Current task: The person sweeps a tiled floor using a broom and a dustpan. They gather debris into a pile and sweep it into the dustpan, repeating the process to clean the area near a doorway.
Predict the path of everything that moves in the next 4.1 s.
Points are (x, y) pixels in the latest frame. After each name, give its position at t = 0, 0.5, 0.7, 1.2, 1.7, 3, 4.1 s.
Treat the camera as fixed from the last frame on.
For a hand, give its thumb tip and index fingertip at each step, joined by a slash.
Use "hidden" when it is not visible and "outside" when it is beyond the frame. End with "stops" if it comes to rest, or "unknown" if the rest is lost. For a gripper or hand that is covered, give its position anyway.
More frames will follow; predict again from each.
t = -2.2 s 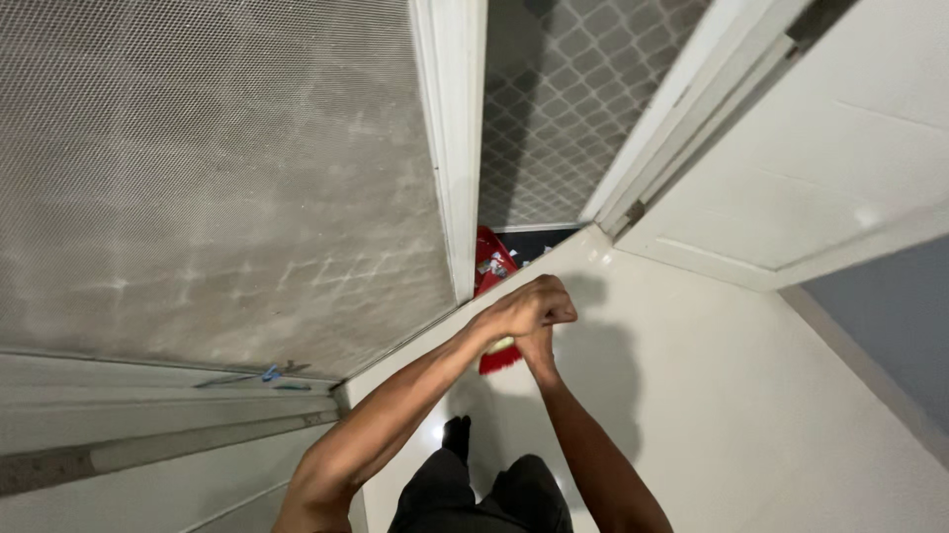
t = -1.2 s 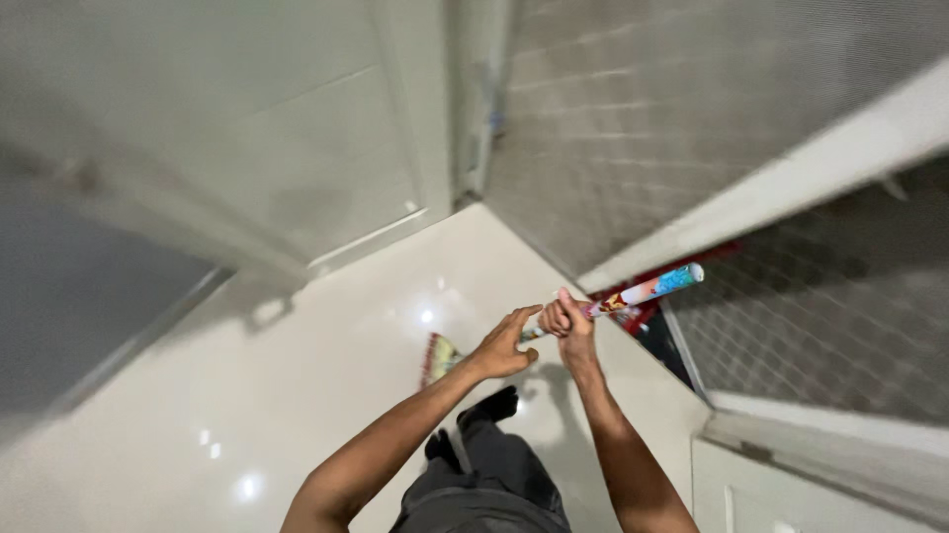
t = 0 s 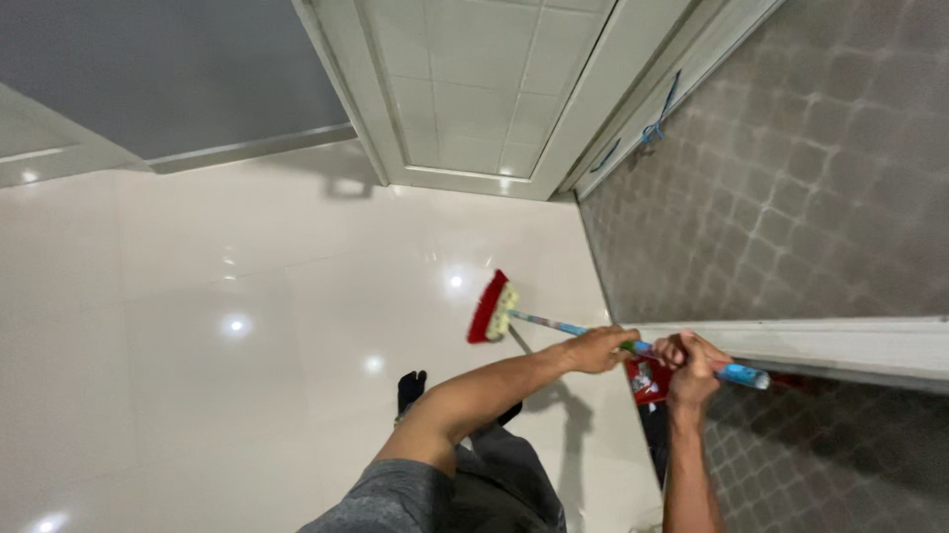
red-bristled broom with colorful handle: (566, 329) (498, 278) (423, 234) (417, 206) (576, 231) (656, 304) (711, 433)
left hand: (632, 359)/(638, 348) (570, 291)/(570, 275) (484, 257)/(484, 244) (464, 241)/(468, 227) (611, 266)/(621, 257) (681, 339)/(689, 326) (767, 445)/(775, 429)
right hand: (687, 336)/(679, 358) (621, 265)/(614, 277) (512, 236)/(503, 249) (482, 215)/(478, 227) (666, 243)/(657, 260) (739, 334)/(731, 353) (856, 443)/(849, 462)

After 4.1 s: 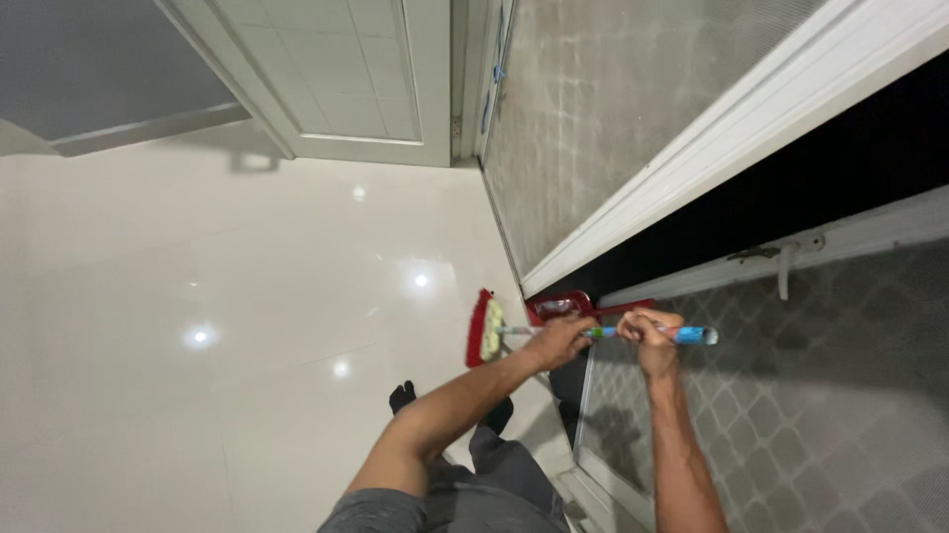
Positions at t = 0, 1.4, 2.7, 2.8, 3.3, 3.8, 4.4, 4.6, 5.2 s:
red-bristled broom with colorful handle: (525, 330) (273, 325) (113, 305) (66, 298) (144, 256) (250, 169) outside outside (133, 157)
left hand: (586, 343)/(594, 327) (341, 324)/(342, 310) (210, 303)/(204, 296) (166, 298)/(160, 291) (245, 250)/(239, 247) (300, 186)/(299, 191) (53, 224)/(42, 223) (34, 242)/(26, 236) (225, 168)/(223, 155)
right hand: (629, 315)/(625, 333) (338, 311)/(339, 319) (204, 295)/(204, 277) (128, 285)/(132, 272) (164, 177)/(181, 207) (202, 88)/(221, 117) outside outside (140, 86)/(143, 117)

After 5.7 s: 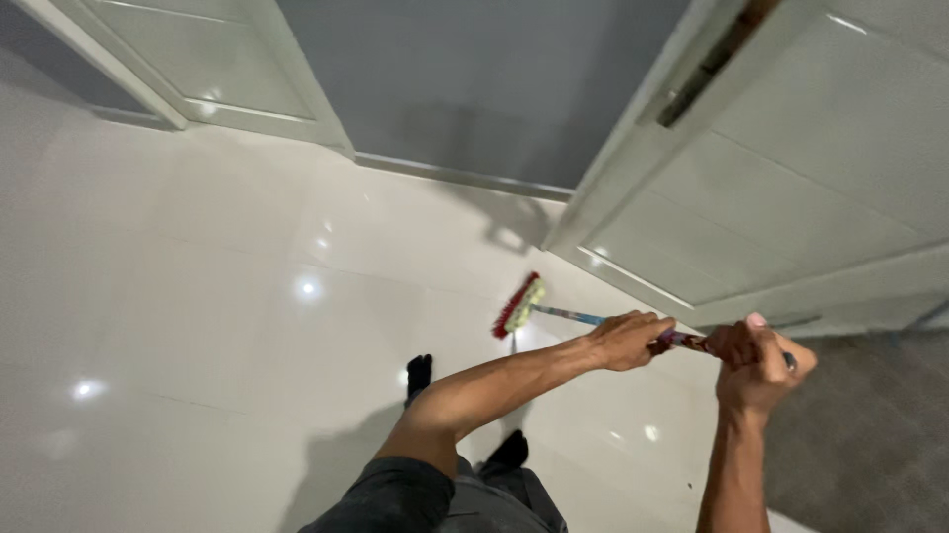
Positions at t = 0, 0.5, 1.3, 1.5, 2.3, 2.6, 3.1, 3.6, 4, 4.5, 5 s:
red-bristled broom with colorful handle: (586, 318) (358, 213) (567, 254) (614, 270) (405, 166) (305, 122) (332, 121) (419, 164) (523, 214) (599, 262) (448, 204)
left hand: (652, 349)/(667, 327) (412, 246)/(415, 236) (613, 296)/(628, 283) (663, 311)/(672, 302) (463, 201)/(469, 181) (363, 163)/(366, 145) (384, 168)/(392, 157) (466, 211)/(476, 202) (564, 267)/(577, 260) (663, 300)/(667, 295) (516, 236)/(532, 222)
right hand: (758, 325)/(748, 369) (437, 218)/(427, 235) (688, 258)/(682, 297) (734, 280)/(722, 316) (505, 150)/(512, 184) (389, 111)/(390, 137) (395, 111)/(398, 139) (493, 159)/(489, 188) (628, 230)/(617, 261) (741, 252)/(723, 278) (583, 190)/(574, 215)

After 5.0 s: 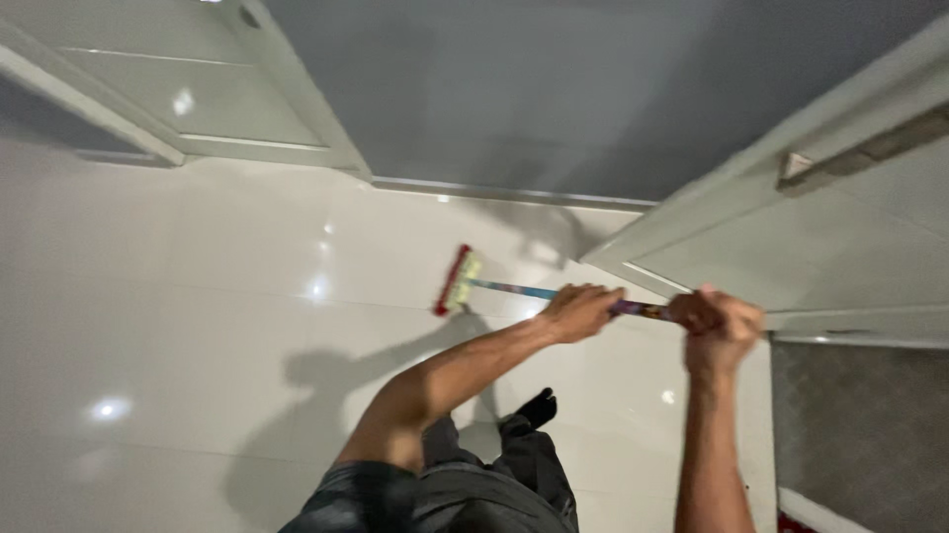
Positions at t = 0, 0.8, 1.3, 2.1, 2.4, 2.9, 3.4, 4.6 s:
red-bristled broom with colorful handle: (534, 292) (439, 313) (661, 394) (366, 415) (362, 433) (600, 465) (670, 523) outside
left hand: (607, 314)/(622, 296) (488, 330)/(491, 318) (723, 413)/(730, 396) (422, 418)/(424, 406) (413, 435)/(416, 427) (652, 472)/(662, 457) (736, 521)/(738, 516) outside
right hand: (712, 299)/(705, 327) (535, 324)/(528, 338) (831, 425)/(818, 450) (463, 426)/(457, 439) (444, 450)/(441, 463) (758, 503)/(747, 526) outside outside

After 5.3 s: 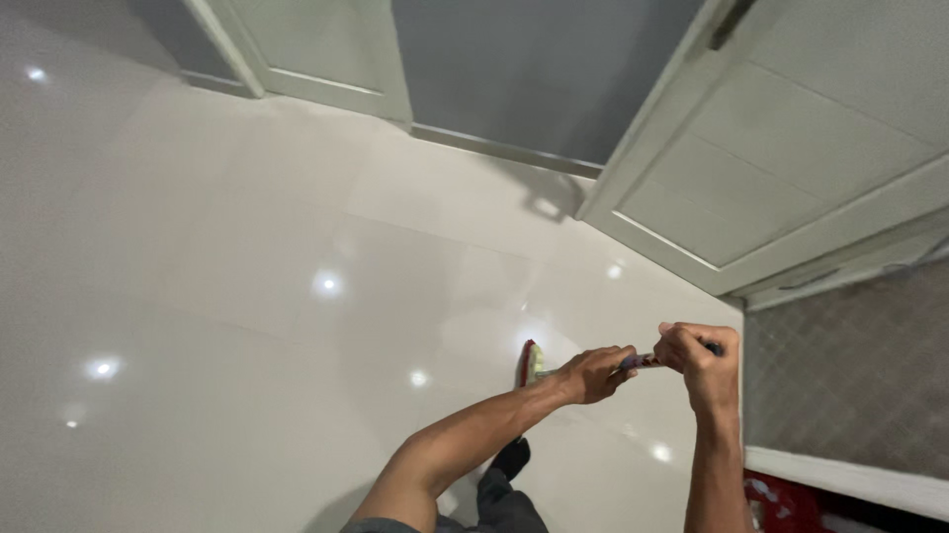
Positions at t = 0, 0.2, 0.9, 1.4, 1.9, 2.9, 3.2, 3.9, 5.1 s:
red-bristled broom with colorful handle: (632, 361) (472, 370) (322, 403) (520, 415) (563, 445) (319, 502) (456, 486) (570, 525) outside
left hand: (633, 372)/(626, 369) (549, 362)/(548, 360) (382, 403)/(384, 399) (577, 420)/(586, 406) (648, 431)/(640, 430) (386, 485)/(389, 479) (516, 474)/(520, 466) (647, 502)/(646, 498) outside/(556, 529)
right hand: (670, 328)/(671, 355) (586, 325)/(595, 354) (408, 386)/(410, 408) (650, 395)/(661, 428) (693, 402)/(705, 441) (416, 464)/(421, 493) (572, 453)/(590, 486) (718, 498)/outside outside

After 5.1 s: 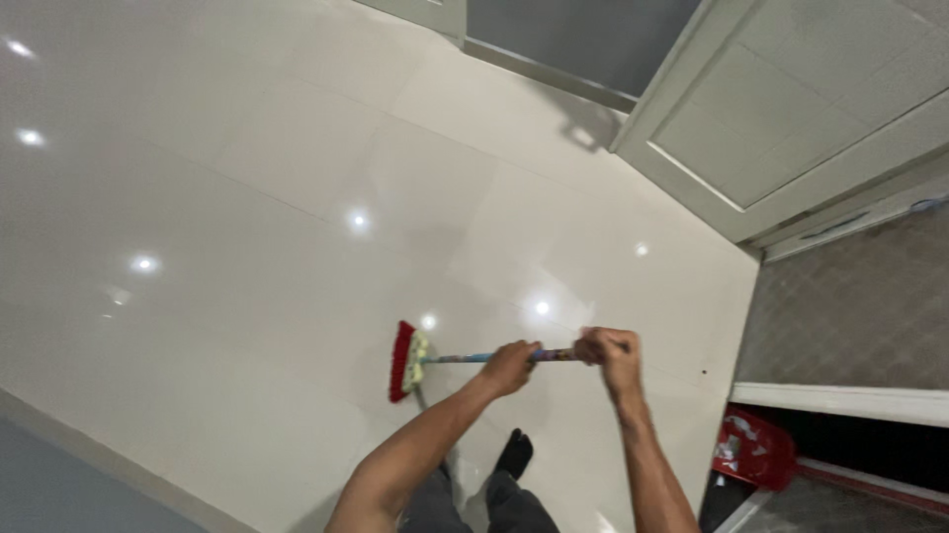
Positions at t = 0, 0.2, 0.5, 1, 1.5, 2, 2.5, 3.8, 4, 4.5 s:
red-bristled broom with colorful handle: (476, 358) (562, 366) (599, 380) (405, 398) (261, 446) (449, 419) (571, 430) (431, 496) (521, 483) (622, 497)
left hand: (533, 364)/(541, 354) (616, 380)/(626, 373) (665, 388)/(668, 385) (483, 381)/(483, 380) (320, 441)/(325, 435) (503, 408)/(509, 401) (634, 421)/(635, 416) (480, 475)/(486, 459) (567, 468)/(577, 452) (668, 477)/(669, 472)
right hand: (592, 330)/(603, 359) (695, 346)/(706, 381) (731, 360)/(721, 373) (519, 355)/(537, 386) (327, 437)/(340, 456) (554, 387)/(568, 413) (695, 411)/(706, 447) (526, 465)/(533, 491) (633, 454)/(643, 484) (726, 493)/(729, 527)

